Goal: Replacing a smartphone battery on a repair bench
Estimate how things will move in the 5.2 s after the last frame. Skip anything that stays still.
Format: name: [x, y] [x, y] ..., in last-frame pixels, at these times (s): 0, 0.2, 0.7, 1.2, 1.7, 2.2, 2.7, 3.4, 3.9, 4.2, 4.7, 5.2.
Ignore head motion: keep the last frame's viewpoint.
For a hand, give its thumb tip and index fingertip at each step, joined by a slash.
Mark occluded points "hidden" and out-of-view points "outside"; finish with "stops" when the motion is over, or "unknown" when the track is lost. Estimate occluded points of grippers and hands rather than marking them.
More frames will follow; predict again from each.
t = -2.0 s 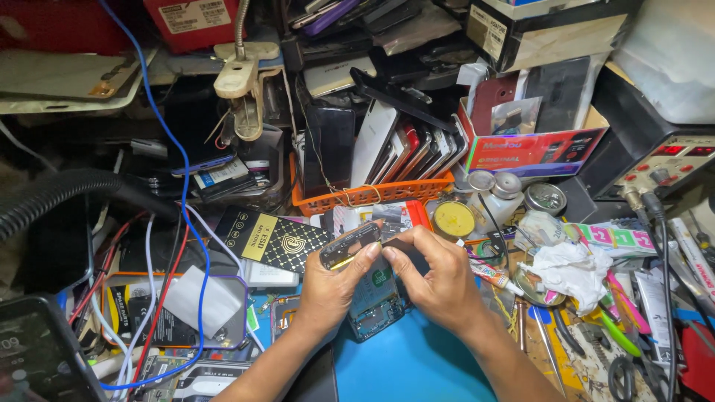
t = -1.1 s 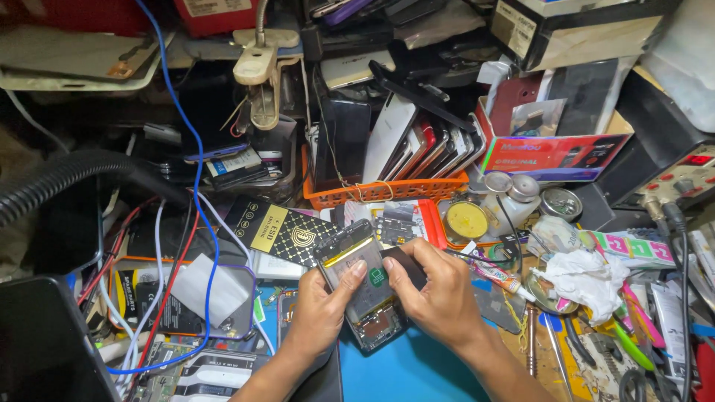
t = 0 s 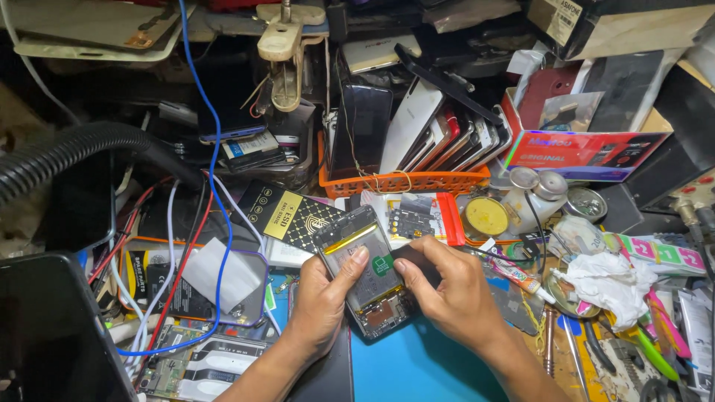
opened smartphone chassis: [364, 274] [366, 275] [362, 275] [363, 279] [363, 280] [363, 281] [362, 281] [365, 285] [363, 279] [381, 270] [394, 337] [393, 355]
silver battery with green sticker: [364, 267] [366, 270] [362, 268] [363, 273] [363, 274] [362, 277] [362, 277] [365, 280] [361, 276] [380, 266] [394, 342] [396, 355]
thin dark pry card: [416, 264] [421, 262] [410, 261] [414, 263] [411, 266] [411, 269] [408, 267] [413, 267] [404, 266] [415, 257] [428, 312] [432, 290]
left hand: [365, 253]/[376, 238] [368, 256]/[382, 247] [357, 247]/[372, 230] [351, 240]/[371, 230] [344, 235]/[376, 238] [344, 235]/[369, 238] [343, 235]/[371, 239] [348, 237]/[372, 244] [338, 233]/[370, 234] [339, 234]/[395, 233] [379, 275]/[405, 330] [399, 353]/[418, 346]
right hand: [399, 264]/[408, 262] [399, 265]/[411, 274] [395, 265]/[395, 247] [393, 267]/[398, 261] [394, 268]/[397, 262] [393, 269]/[402, 269] [394, 269]/[395, 257] [393, 270]/[393, 255] [387, 276]/[386, 252] [396, 276]/[400, 242] [405, 333]/[390, 316] [408, 348]/[383, 340]

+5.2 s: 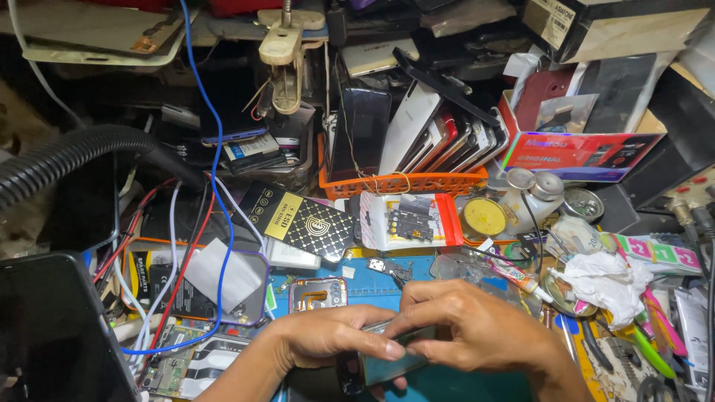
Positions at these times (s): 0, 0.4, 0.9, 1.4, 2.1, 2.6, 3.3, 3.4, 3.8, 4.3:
opened smartphone chassis: [393, 355] [382, 324] [379, 267] [365, 252] [365, 261] [365, 264] [354, 258] [353, 257] [352, 257] [359, 257]
silver battery with green sticker: [395, 355] [389, 333] [379, 276] [376, 268] [382, 276] [378, 279] [368, 272] stops
thin dark pry card: [431, 291] [434, 273] [438, 252] [419, 262] [415, 269] [415, 264] stops
left hand: [399, 353]/[418, 347] [394, 330]/[417, 322] [371, 282]/[396, 263] [373, 290]/[390, 256] [394, 314]/[398, 258] [385, 308]/[395, 263] [365, 300]/[391, 232] [365, 300]/[394, 239] [368, 301]/[392, 236] [374, 292]/[392, 249]
right hand: [408, 349]/[383, 340] [404, 326]/[389, 311] [442, 253]/[435, 242] [409, 259]/[418, 253] [406, 266]/[418, 274] [403, 263]/[419, 264] [398, 263]/[412, 258] [396, 261]/[403, 251] [394, 260]/[409, 252] [409, 260]/[416, 259]

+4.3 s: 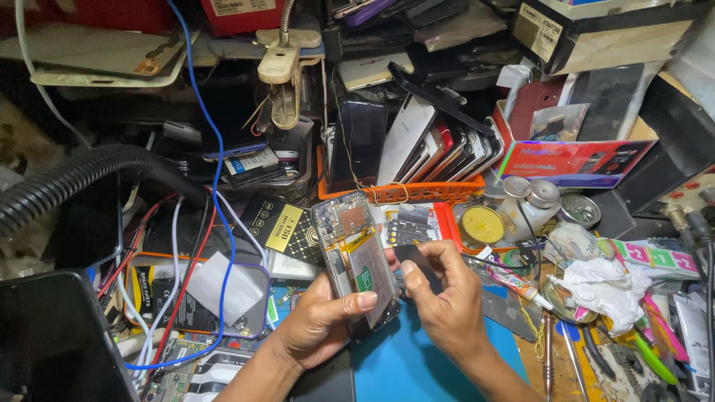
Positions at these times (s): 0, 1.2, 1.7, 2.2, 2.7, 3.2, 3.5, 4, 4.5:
opened smartphone chassis: [357, 265] [375, 273] [374, 276] [365, 270] [374, 276] [366, 268] [367, 271] [376, 279] [367, 270]
silver battery with green sticker: [370, 276] [387, 288] [385, 291] [377, 282] [386, 290] [378, 281] [378, 282] [386, 290] [378, 283]
left hand: [372, 298]/[390, 256] [396, 320]/[400, 276] [392, 317]/[395, 271] [383, 304]/[392, 267] [392, 320]/[399, 279] [382, 307]/[391, 271] [382, 306]/[389, 274] [391, 315]/[405, 273] [382, 309]/[391, 279]
right hand: [407, 266]/[415, 265] [409, 259]/[413, 257] [406, 263]/[411, 269] [402, 267]/[422, 283] [410, 260]/[412, 260] [401, 267]/[404, 265] [402, 265]/[404, 267] [409, 259]/[412, 261] [404, 266]/[406, 263]

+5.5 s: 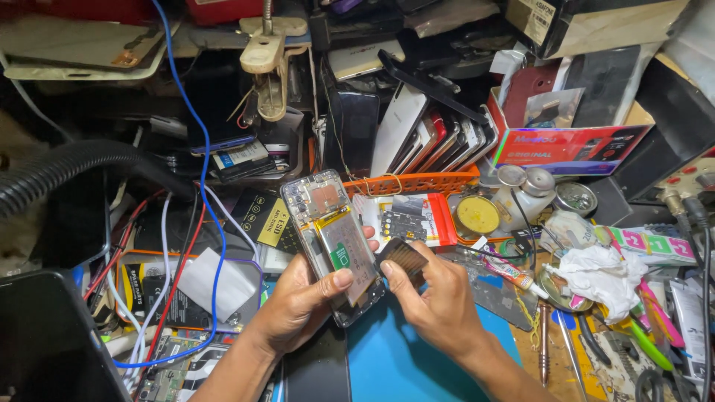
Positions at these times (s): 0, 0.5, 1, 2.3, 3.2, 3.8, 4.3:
opened smartphone chassis: [333, 248] [331, 247] [317, 240] [316, 248] [328, 257] [326, 253] [341, 263]
silver battery with green sticker: [345, 254] [345, 253] [333, 244] [397, 226] [385, 242] [384, 233] [400, 234]
thin dark pry card: [402, 258] [411, 256] hidden [371, 330] stops
left hand: [350, 276]/[366, 233] [350, 274]/[365, 232] [342, 261]/[348, 221] [325, 248]/[344, 213] [336, 257]/[364, 227] [332, 252]/[354, 225] [349, 261]/[372, 240]
right hand: [388, 267]/[386, 261] [404, 261]/[415, 245] [372, 329]/[378, 284] [419, 238]/[416, 236] [398, 255]/[392, 248] [405, 244]/[393, 236] [421, 231]/[413, 216]

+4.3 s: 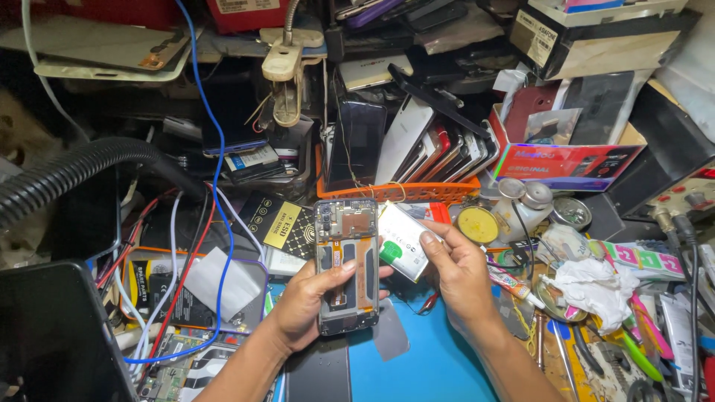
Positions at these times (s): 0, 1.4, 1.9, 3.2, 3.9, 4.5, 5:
opened smartphone chassis: [347, 266] [291, 239] [307, 257] [419, 372] [420, 368] [406, 374] [406, 374]
silver battery with green sticker: [404, 240] [438, 219] [450, 211] [410, 239] [314, 228] [320, 232] [320, 232]
new battery in white and red pouch: [416, 216] [416, 216] [416, 216] [416, 216] [416, 216] [416, 216] [386, 234]
small black motherboard cover: [406, 228] [406, 228] [406, 228] hidden hidden [411, 235] [434, 224]
left hand: [356, 264]/[377, 245] [299, 228]/[321, 215] [317, 255]/[333, 235] [415, 372]/[414, 323] [420, 366]/[399, 342] [390, 289]/[380, 250] [372, 272]/[369, 232]
right hand: [425, 237]/[416, 222] [452, 222]/[456, 204] [435, 237]/[466, 190] [410, 262]/[425, 216] [321, 247]/[329, 217] [402, 250]/[405, 217] [430, 231]/[439, 218]

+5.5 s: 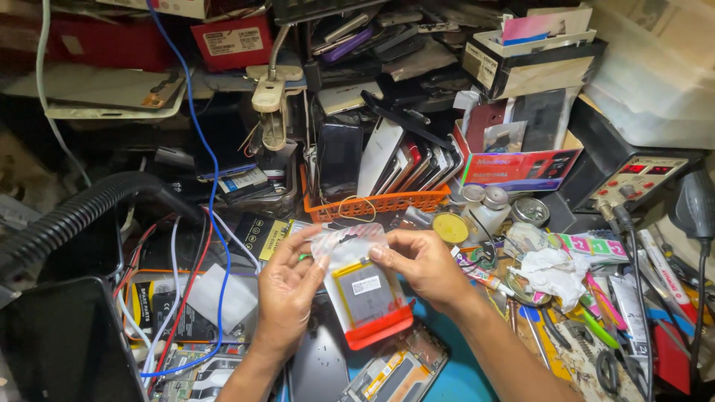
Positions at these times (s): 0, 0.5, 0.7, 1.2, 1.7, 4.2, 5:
new battery in white and red pouch: [361, 285] [361, 313] [346, 336] [363, 300] [360, 300] hidden hidden
left hand: [327, 261]/[319, 228] [361, 283]/[372, 290] [368, 308]/[388, 314] [360, 299]/[360, 277] [340, 291]/[335, 282] unknown
right hand: [372, 254]/[366, 259] [406, 261]/[382, 228] [406, 337]/[366, 265] [382, 275]/[389, 273] [597, 291]/[596, 277] outside outside

